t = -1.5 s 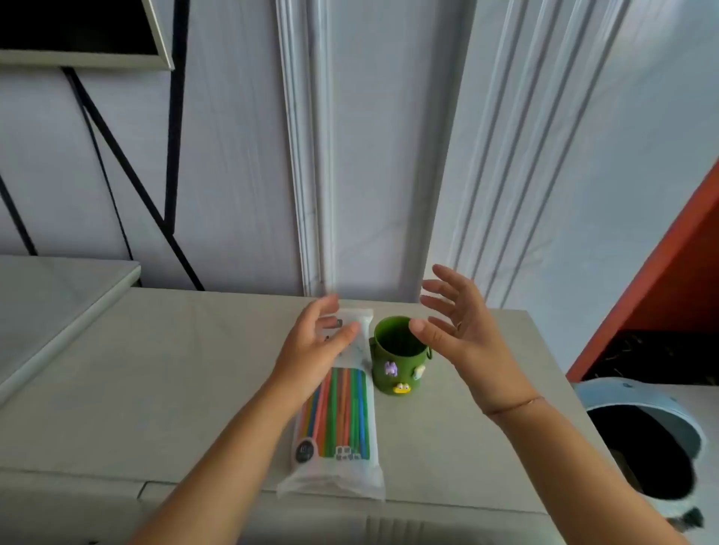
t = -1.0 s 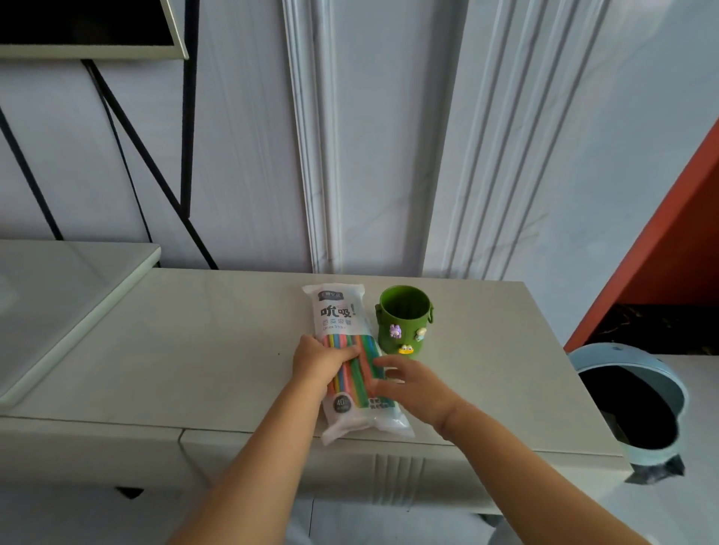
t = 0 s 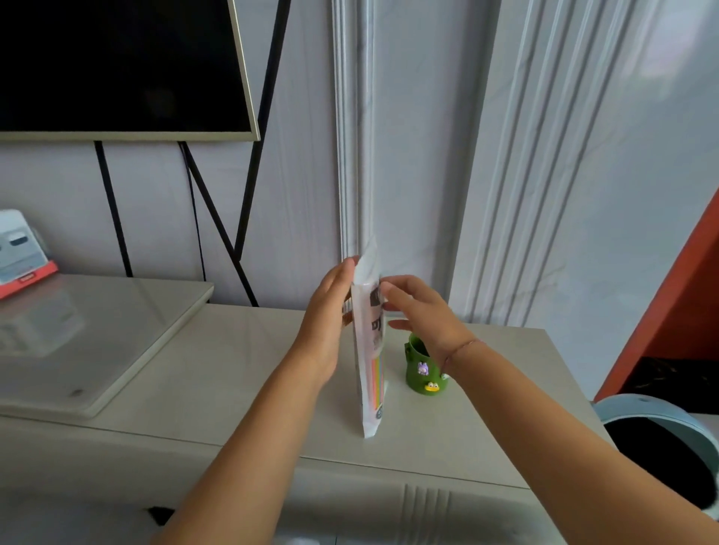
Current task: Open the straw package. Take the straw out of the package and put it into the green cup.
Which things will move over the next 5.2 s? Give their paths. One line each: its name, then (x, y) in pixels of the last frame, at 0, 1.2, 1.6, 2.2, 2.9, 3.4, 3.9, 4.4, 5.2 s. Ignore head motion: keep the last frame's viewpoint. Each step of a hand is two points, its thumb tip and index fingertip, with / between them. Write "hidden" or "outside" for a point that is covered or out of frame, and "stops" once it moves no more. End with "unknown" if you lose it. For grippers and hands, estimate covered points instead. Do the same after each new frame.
white plastic straw package: (370, 343) (381, 347) (380, 346) (386, 339) (379, 332) (365, 301) (373, 285) (360, 315) (351, 324)
left hand: (351, 259)/(368, 258) (382, 279)/(382, 291) (366, 279)/(363, 284) (380, 260)/(372, 268) (390, 323)/(446, 376) (380, 304)/(367, 284) (400, 300)/(382, 270) (376, 313)/(372, 305) (365, 316)/(358, 314)
right hand: (383, 283)/(378, 283) (388, 270)/(389, 284) (407, 269)/(409, 280) (434, 270)/(442, 280) (437, 303)/(424, 307) (468, 313)/(453, 314) (451, 331)/(435, 322) (444, 313)/(442, 312) (446, 311)/(440, 312)

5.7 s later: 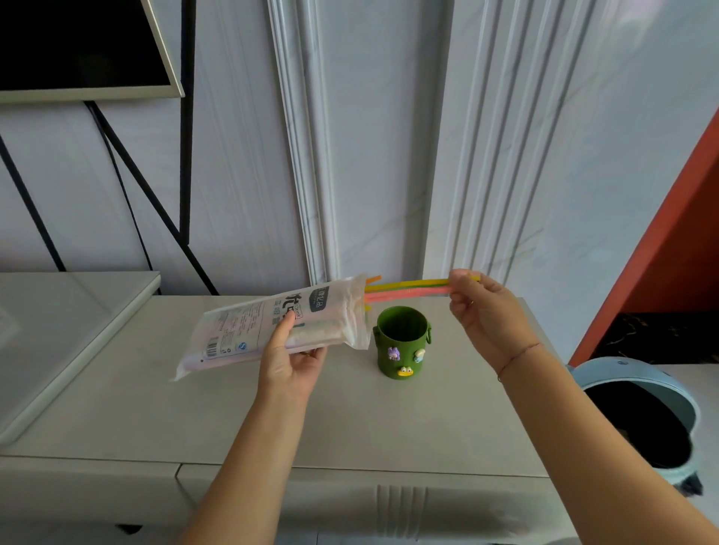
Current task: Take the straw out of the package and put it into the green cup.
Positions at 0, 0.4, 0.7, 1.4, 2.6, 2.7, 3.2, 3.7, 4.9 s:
white plastic straw package: (276, 325) (294, 326) (280, 328) (271, 330) (272, 331) (276, 330) (282, 329) (281, 313) (274, 340)
bunch of yellow, pink and green straws: (418, 290) (432, 295) (433, 291) (456, 287) (493, 284) (476, 287) (454, 296) (463, 290) (463, 290)
left hand: (302, 307)/(295, 306) (320, 312)/(310, 309) (306, 313)/(297, 309) (300, 312)/(292, 311) (300, 313)/(292, 311) (303, 313)/(294, 311) (308, 313)/(299, 309) (322, 312)/(305, 292) (301, 325)/(292, 321)
right hand: (449, 275)/(450, 274) (421, 281)/(428, 288) (433, 281)/(429, 285) (435, 277)/(431, 276) (478, 278)/(471, 275) (454, 286)/(449, 284) (433, 309)/(436, 311) (410, 326)/(387, 339) (421, 310)/(417, 308)

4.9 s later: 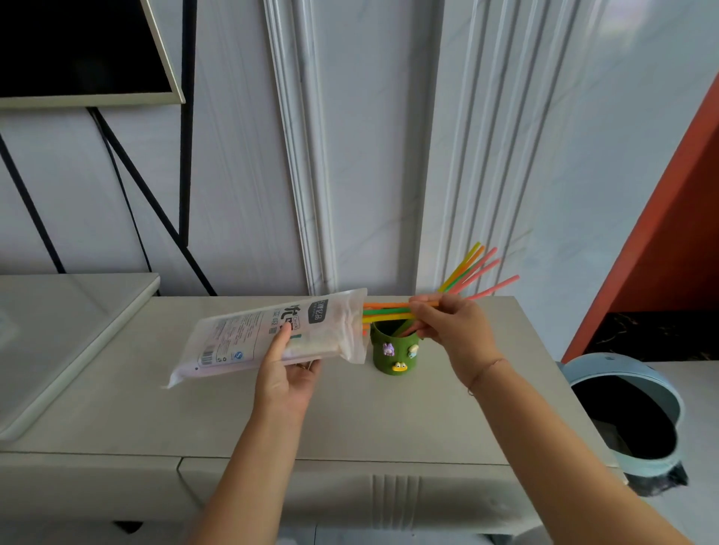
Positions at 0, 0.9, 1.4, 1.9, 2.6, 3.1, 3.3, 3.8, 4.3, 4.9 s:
white plastic straw package: (273, 336) (263, 339) (275, 341) (278, 341) (258, 345) (255, 342) (259, 340) (263, 342) (271, 341) (280, 299)
bunch of orange, green and yellow straws: (395, 311) (415, 309) (435, 308) (448, 299) (496, 272) (522, 263) (525, 259) (429, 283) (441, 281) (441, 281)
left hand: (298, 321)/(290, 318) (293, 322)/(283, 322) (308, 326)/(292, 326) (311, 328)/(295, 328) (292, 328)/(280, 330) (290, 326)/(278, 327) (294, 325)/(280, 326) (295, 326)/(280, 326) (303, 326)/(289, 324) (329, 307)/(308, 284)
right hand: (414, 306)/(409, 304) (425, 298)/(415, 300) (399, 307)/(393, 308) (395, 306)/(391, 306) (468, 271)/(463, 279) (491, 262)/(486, 268) (490, 262)/(484, 270) (430, 274)/(433, 290) (460, 280)/(456, 281) (397, 323)/(393, 328)

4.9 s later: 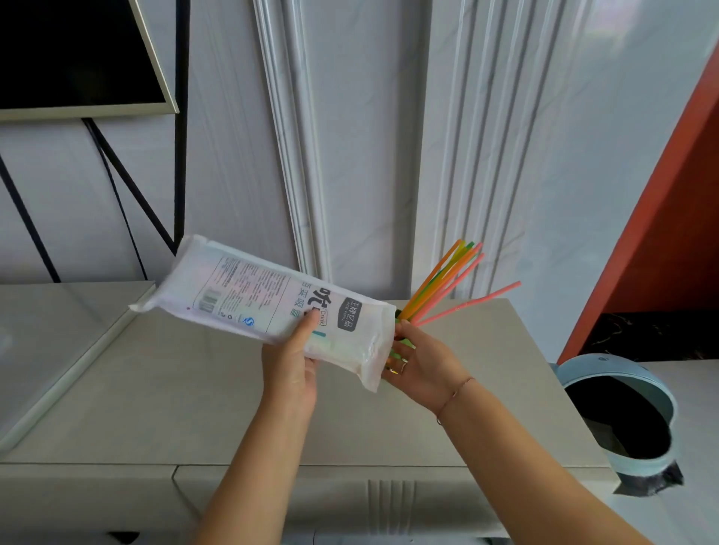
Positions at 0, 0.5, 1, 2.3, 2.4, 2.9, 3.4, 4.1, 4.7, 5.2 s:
white plastic straw package: (273, 306) (262, 319) (272, 346) (279, 349) (276, 348) (247, 359) (256, 357) (259, 356) (260, 349) (259, 348)
bunch of pink, blue and green straws: hidden (386, 335) (385, 317) (433, 302) (434, 301) (474, 277) (443, 291) (422, 296) stops
left hand: (322, 313)/(301, 290) (304, 318)/(286, 299) (295, 331)/(286, 328) (310, 337)/(294, 332) (308, 336)/(291, 333) (280, 339)/(268, 342) (289, 339)/(276, 341) (292, 339)/(281, 339) (296, 334)/(280, 332) (297, 334)/(280, 330)
right hand: (390, 328)/(385, 333) (388, 325)/(378, 325) (399, 304)/(397, 311) (401, 300)/(401, 304) (404, 299)/(402, 306) (463, 269)/(459, 277) (429, 295)/(426, 308) (437, 286)/(433, 298) (415, 288)/(425, 280) (378, 334)/(377, 335)

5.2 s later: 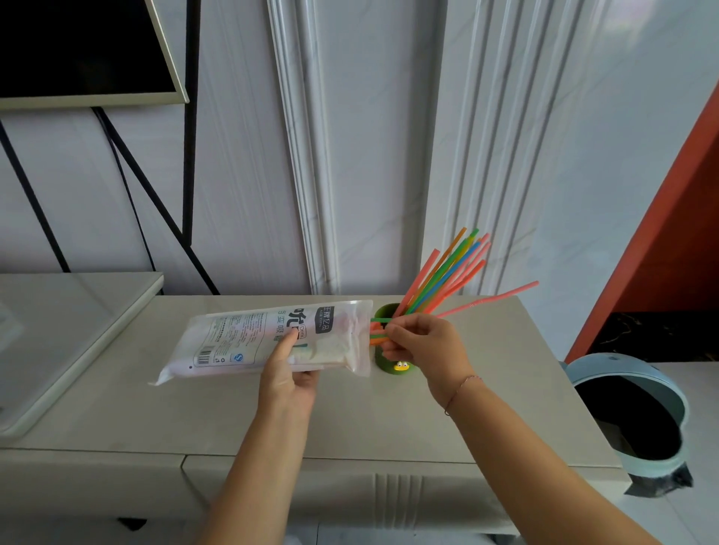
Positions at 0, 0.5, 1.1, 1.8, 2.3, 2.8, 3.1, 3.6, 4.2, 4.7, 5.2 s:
white plastic straw package: (268, 340) (267, 346) (269, 345) (246, 352) (261, 350) (266, 351) (264, 349) (261, 350) (269, 349) (273, 338) (256, 345)
bunch of green and orange straws: (383, 334) (403, 332) (433, 320) (495, 287) (444, 294) (453, 297) (451, 295) (445, 287) (437, 290) (445, 285) (445, 285)
left hand: (306, 328)/(290, 323) (302, 331)/(288, 331) (304, 330)/(288, 331) (283, 335)/(269, 340) (296, 334)/(282, 335) (300, 337)/(285, 336) (296, 335)/(283, 335) (293, 336)/(281, 335) (304, 337)/(292, 336) (313, 327)/(296, 319) (285, 327)/(274, 328)
right hand: (388, 329)/(387, 330) (393, 317)/(384, 319) (396, 315)/(389, 314) (468, 283)/(463, 284) (422, 310)/(419, 321) (448, 283)/(466, 285) (451, 279)/(472, 281) (439, 271)/(437, 280) (415, 298)/(424, 303) (379, 325)/(378, 323) (422, 325)/(418, 324)

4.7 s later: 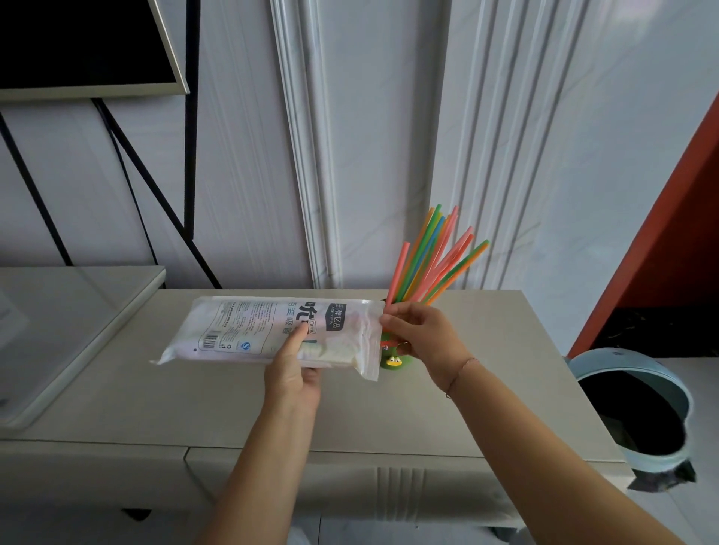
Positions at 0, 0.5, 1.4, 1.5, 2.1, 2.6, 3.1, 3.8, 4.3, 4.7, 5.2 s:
white plastic straw package: (275, 331) (258, 338) (260, 348) (268, 348) (276, 343) (259, 344) (252, 344) (262, 341) (270, 342) (272, 337) (279, 338)
bunch of red, orange and green straws: (388, 334) (390, 324) (417, 318) (422, 314) (449, 274) (490, 265) (499, 270) (445, 275) (443, 285) stops
left hand: (315, 320)/(298, 312) (287, 321)/(276, 322) (291, 332)/(281, 334) (298, 333)/(287, 335) (287, 322)/(285, 324) (280, 323)/(275, 326) (274, 323)/(269, 325) (283, 321)/(278, 324) (292, 325)/(286, 325) (294, 320)/(287, 322) (307, 324)/(296, 321)
right hand: (382, 319)/(381, 317) (425, 319)/(421, 318) (429, 302)/(421, 309) (422, 301)/(412, 305) (446, 260)/(438, 269) (496, 249)/(489, 256) (504, 256)/(501, 260) (435, 272)/(433, 287) (437, 281)/(436, 290) (429, 300)/(437, 300) (392, 324)/(385, 327)

